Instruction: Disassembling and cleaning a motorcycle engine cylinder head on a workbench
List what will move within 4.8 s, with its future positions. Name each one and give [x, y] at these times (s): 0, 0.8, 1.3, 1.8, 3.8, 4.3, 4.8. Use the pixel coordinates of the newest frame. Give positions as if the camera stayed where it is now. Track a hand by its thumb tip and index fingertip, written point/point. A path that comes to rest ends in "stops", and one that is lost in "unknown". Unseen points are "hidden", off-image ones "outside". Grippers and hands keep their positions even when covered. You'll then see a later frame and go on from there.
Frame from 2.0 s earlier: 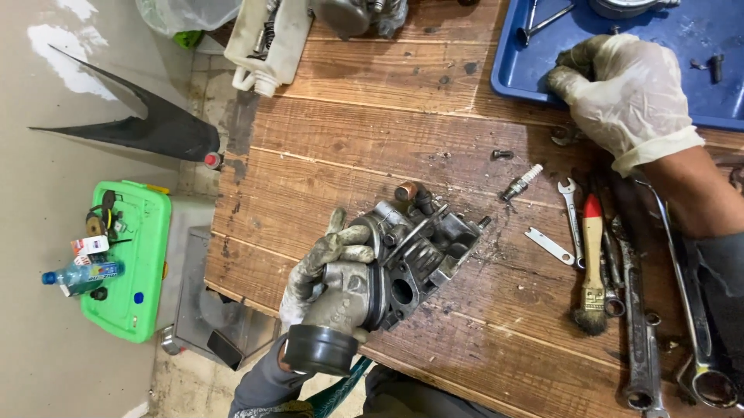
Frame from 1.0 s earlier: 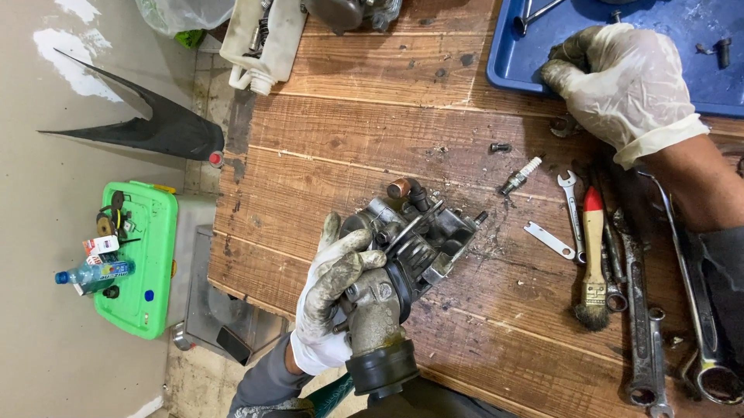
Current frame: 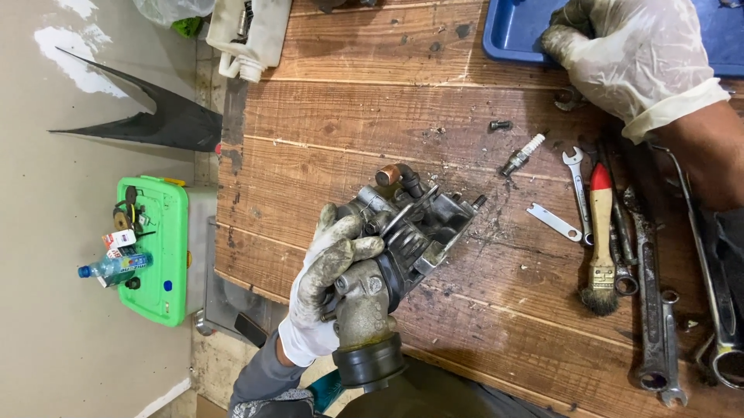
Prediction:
metal intake manifold with black rubber boot: [366, 319] [344, 314] [275, 268] [258, 233] [390, 110] stops
finned motorcycle cylinder head: [413, 226] [413, 226] [413, 226] [413, 226] hidden [391, 237] [429, 238]
left hand: [366, 280]/[344, 257] [347, 271]/[342, 246] [305, 228]/[315, 198] [285, 223]/[246, 183] unknown
right hand: [546, 35]/[556, 41] [545, 30]/[548, 27] [541, 120]/[541, 84] [433, 281]/[424, 226] outside outside outside

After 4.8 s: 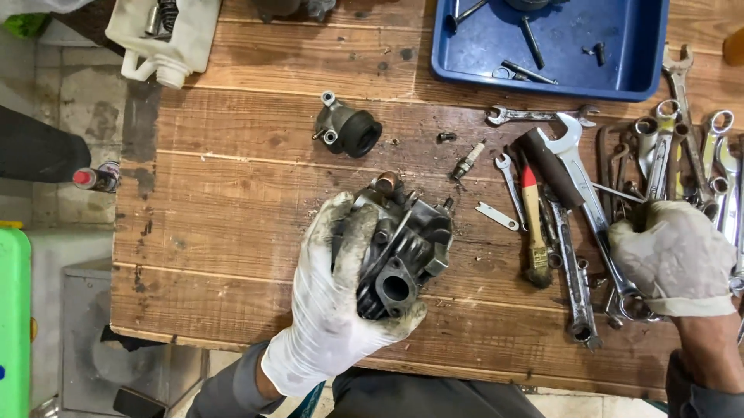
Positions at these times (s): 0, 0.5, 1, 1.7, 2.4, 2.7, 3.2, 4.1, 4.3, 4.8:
finned motorcycle cylinder head: [395, 250] [398, 252] [413, 264] [413, 268] stops
thin metal pick tool: hidden hidden [584, 297] [503, 270] [493, 273] [507, 274] [516, 274] [521, 311] [516, 289] [513, 290]
left hand: [426, 300]/[366, 215] [418, 303]/[370, 219] [437, 310]/[421, 239] [450, 318]/[442, 254] [456, 327]/[459, 262] [454, 327]/[454, 261] [460, 330]/[463, 268] [451, 327]/[456, 265] [450, 326]/[458, 266] [455, 329]/[461, 270]
right hand: [620, 220]/[641, 246] [644, 236]/[642, 209] [581, 321]/[599, 284] [498, 287]/[496, 282] [496, 289]/[515, 268] [513, 289]/[516, 277] [519, 281]/[518, 276] [506, 310]/[511, 301] [516, 299]/[521, 291] [516, 296]/[527, 297]

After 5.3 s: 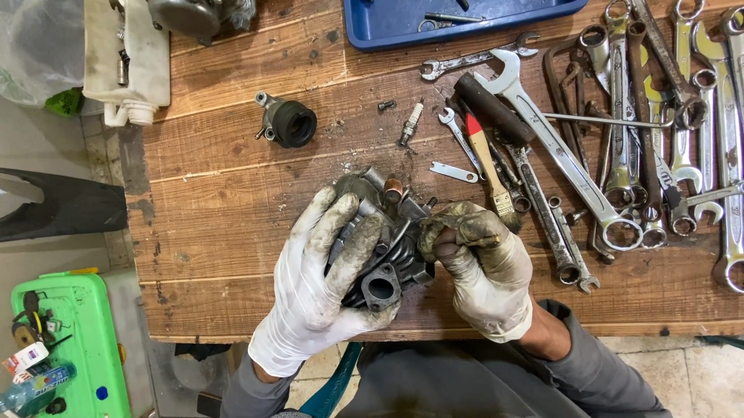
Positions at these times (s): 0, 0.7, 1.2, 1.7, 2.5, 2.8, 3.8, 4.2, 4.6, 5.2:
thin metal pick tool: [442, 238] [436, 242] [445, 240] [438, 225] [425, 234] [434, 234] [449, 232] [439, 229] [440, 238] [438, 246]
left hand: [396, 286]/[371, 226] [398, 285]/[371, 223] [399, 285]/[377, 228] [402, 290]/[379, 230] [401, 289]/[375, 227] [404, 290]/[380, 228] [404, 290]/[381, 231] [405, 293]/[383, 232] [410, 292]/[396, 238] [407, 296]/[389, 237]
right hand: [446, 244]/[451, 243] [437, 250]/[443, 231] [433, 250]/[430, 237] [445, 230]/[438, 224] [432, 244]/[428, 230] [451, 233]/[451, 231] [456, 244]/[451, 233] [459, 240]/[447, 246] [438, 252]/[438, 252] [440, 258]/[442, 244]

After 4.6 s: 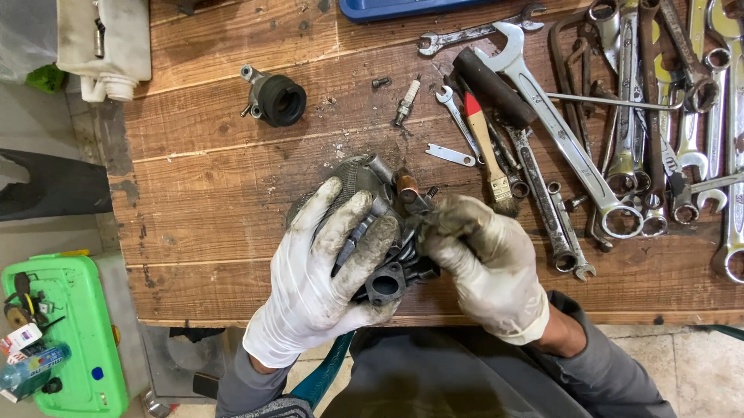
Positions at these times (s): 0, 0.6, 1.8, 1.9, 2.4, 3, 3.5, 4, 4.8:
thin metal pick tool: [435, 225] [432, 233] [453, 251] [442, 272] [440, 245] [448, 256] [444, 264] [449, 266] [437, 243]
left hand: [402, 281]/[387, 225] [399, 285]/[381, 223] [395, 285]/[374, 222] [395, 284]/[374, 222] [399, 284]/[377, 223] [396, 279]/[375, 220] [391, 273]/[368, 216] [392, 276]/[370, 216] [399, 286]/[380, 223]
right hand: [432, 239]/[432, 240] [434, 246]/[437, 231] [434, 257]/[438, 262] [433, 262]/[433, 261] [435, 256]/[437, 252] [438, 261]/[443, 259] [437, 271]/[445, 268] [442, 276]/[446, 277] [434, 257]/[436, 245]

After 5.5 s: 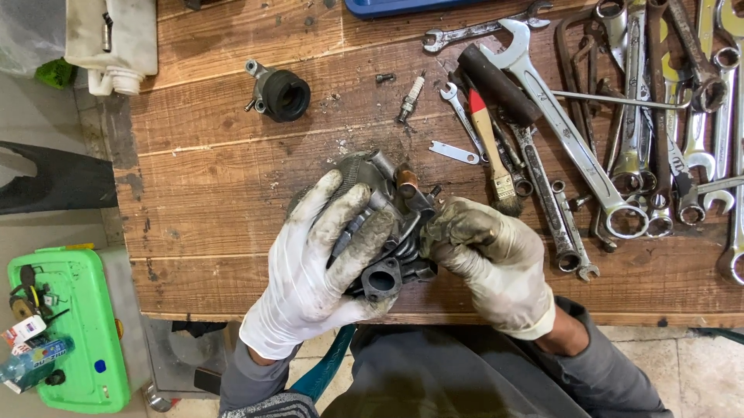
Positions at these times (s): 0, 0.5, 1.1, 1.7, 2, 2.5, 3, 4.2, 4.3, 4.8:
thin metal pick tool: [439, 240] [439, 236] [442, 234] [443, 234] [442, 239] [443, 235] [455, 234] [454, 234] [450, 237] [447, 242]
left hand: [399, 285]/[382, 221] [401, 282]/[388, 225] [402, 281]/[393, 226] [406, 289]/[394, 228] [406, 291]/[394, 228] [402, 286]/[394, 228] [403, 296]/[397, 229] stops
right hand: [440, 251]/[449, 240] [439, 249]/[445, 245] [445, 247]/[451, 237] [448, 246]/[452, 241] [441, 248]/[446, 243] [448, 245]/[452, 239] [459, 242]/[453, 227] [465, 241]/[460, 234] [457, 245]/[455, 238] [449, 252]/[451, 240]

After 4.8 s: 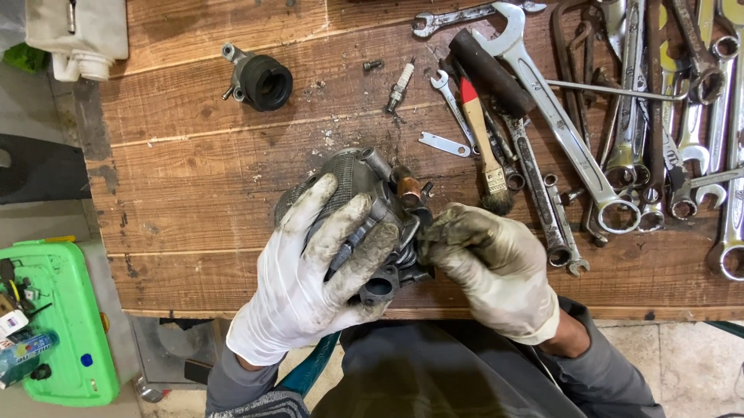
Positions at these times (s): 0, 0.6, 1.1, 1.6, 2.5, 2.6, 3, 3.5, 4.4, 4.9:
finned motorcycle cylinder head: [360, 223] [352, 206] [351, 210] [353, 221] [340, 220] [335, 219] [336, 219] [340, 219] stops
thin metal pick tool: [437, 243] [519, 270] [475, 264] [431, 239] [428, 246] [427, 247] [416, 219] [404, 256] [410, 242] [408, 235]
left hand: [397, 296]/[389, 232] [376, 263]/[398, 235] [388, 284]/[386, 229] [388, 282]/[378, 227] [353, 275]/[334, 186] [360, 281]/[323, 178] [361, 278]/[333, 183] [362, 270]/[338, 185] [371, 279]/[340, 198] [368, 274]/[345, 199]
right hand: [440, 253]/[442, 240] [525, 269]/[518, 267] [483, 286]/[473, 250] [427, 246]/[429, 248] [414, 249]/[437, 237] [412, 252]/[434, 242] [407, 224]/[415, 208] [391, 250]/[395, 235] [407, 239]/[418, 230] [407, 240]/[407, 238]

